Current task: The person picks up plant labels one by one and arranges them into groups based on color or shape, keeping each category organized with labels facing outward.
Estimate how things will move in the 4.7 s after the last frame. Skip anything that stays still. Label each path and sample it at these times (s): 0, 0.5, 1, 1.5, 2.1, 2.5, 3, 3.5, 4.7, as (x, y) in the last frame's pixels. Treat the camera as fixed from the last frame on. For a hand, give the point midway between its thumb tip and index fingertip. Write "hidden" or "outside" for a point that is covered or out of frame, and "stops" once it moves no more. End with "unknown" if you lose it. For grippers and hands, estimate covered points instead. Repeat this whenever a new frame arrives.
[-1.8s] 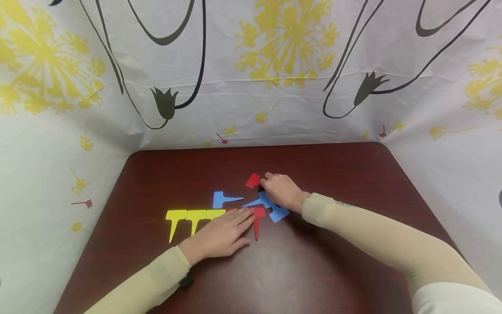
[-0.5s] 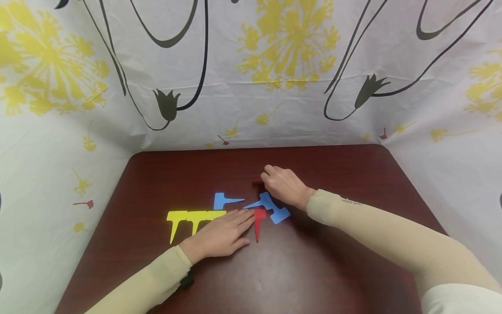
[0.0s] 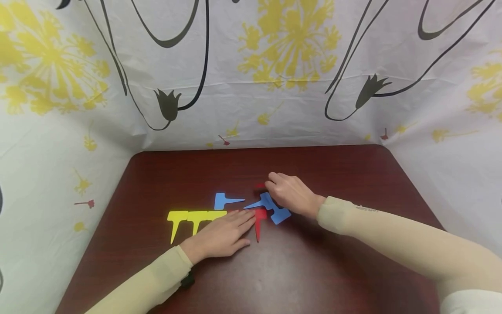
red plant label: (262, 186) (269, 204) (273, 216) (277, 228) (274, 216) (273, 215) (274, 217) (273, 216) (277, 219)
blue plant label: (278, 213) (278, 213) (278, 213) (278, 213) (276, 201) (275, 197) (269, 187) stops
right hand: (277, 190) (282, 212) (287, 226) (289, 239) (286, 229) (282, 226) (282, 225) (282, 225) (255, 200)

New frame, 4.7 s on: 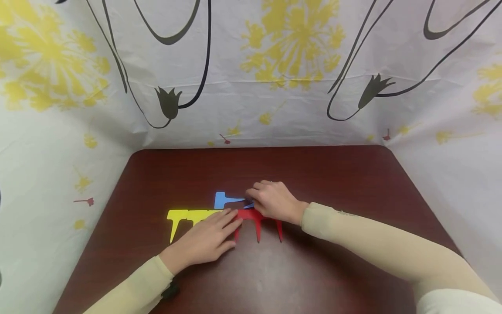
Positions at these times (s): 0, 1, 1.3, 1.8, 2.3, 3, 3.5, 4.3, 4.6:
blue plant label: (224, 200) (224, 199) (223, 197) (226, 189) (239, 186) (267, 189) (283, 197) (296, 213) (295, 216)
left hand: (243, 234) (224, 232) (225, 232) (224, 231) (235, 229) (246, 224) (248, 225) (247, 228) (246, 229)
right hand: (255, 200) (242, 200) (242, 198) (241, 187) (255, 190) (283, 202) (296, 212) (308, 230) (308, 234)

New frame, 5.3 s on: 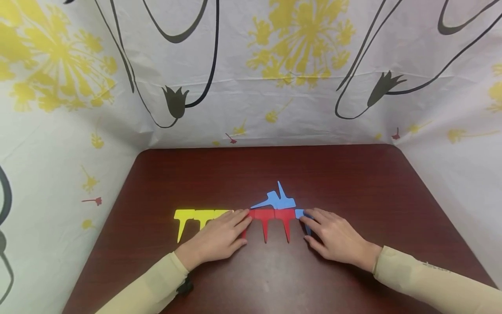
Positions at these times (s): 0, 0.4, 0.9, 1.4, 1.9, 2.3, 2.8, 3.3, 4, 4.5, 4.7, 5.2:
blue plant label: (270, 201) (270, 201) (270, 201) (258, 197) (256, 197) (260, 187) (281, 188) (302, 194) (319, 203) (327, 210) stops
left hand: (253, 231) (254, 231) (253, 232) (241, 233) (241, 234) unknown
right hand: (308, 228) (305, 218) (274, 203) (260, 205) (258, 204) (262, 192) (284, 194) (312, 208) (332, 219) (339, 230) (340, 233) (340, 236)

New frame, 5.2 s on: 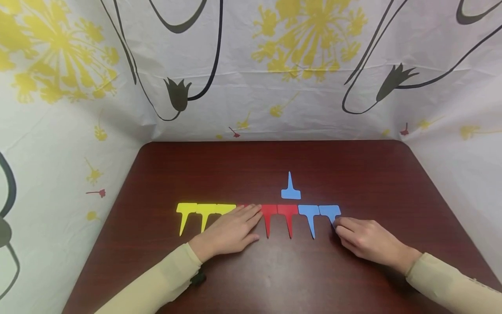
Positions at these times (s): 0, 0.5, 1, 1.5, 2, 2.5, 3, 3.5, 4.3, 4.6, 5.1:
blue plant label: (290, 190) (290, 190) (290, 190) (290, 190) (290, 190) (290, 190) (290, 190) (287, 189) (286, 185) (290, 181) (304, 179)
right hand: (343, 234) (337, 223) (336, 219) (333, 217) (324, 213) (301, 187) (295, 184) (299, 186) (300, 187) (304, 187) (316, 187)

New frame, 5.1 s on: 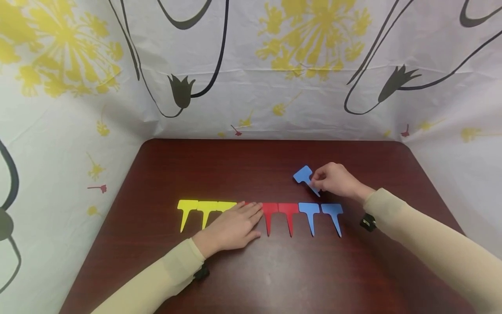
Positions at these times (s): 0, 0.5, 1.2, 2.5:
blue plant label: (306, 178) (318, 180) (346, 196) (354, 211)
right hand: (317, 186) (329, 191) (355, 207) (364, 209)

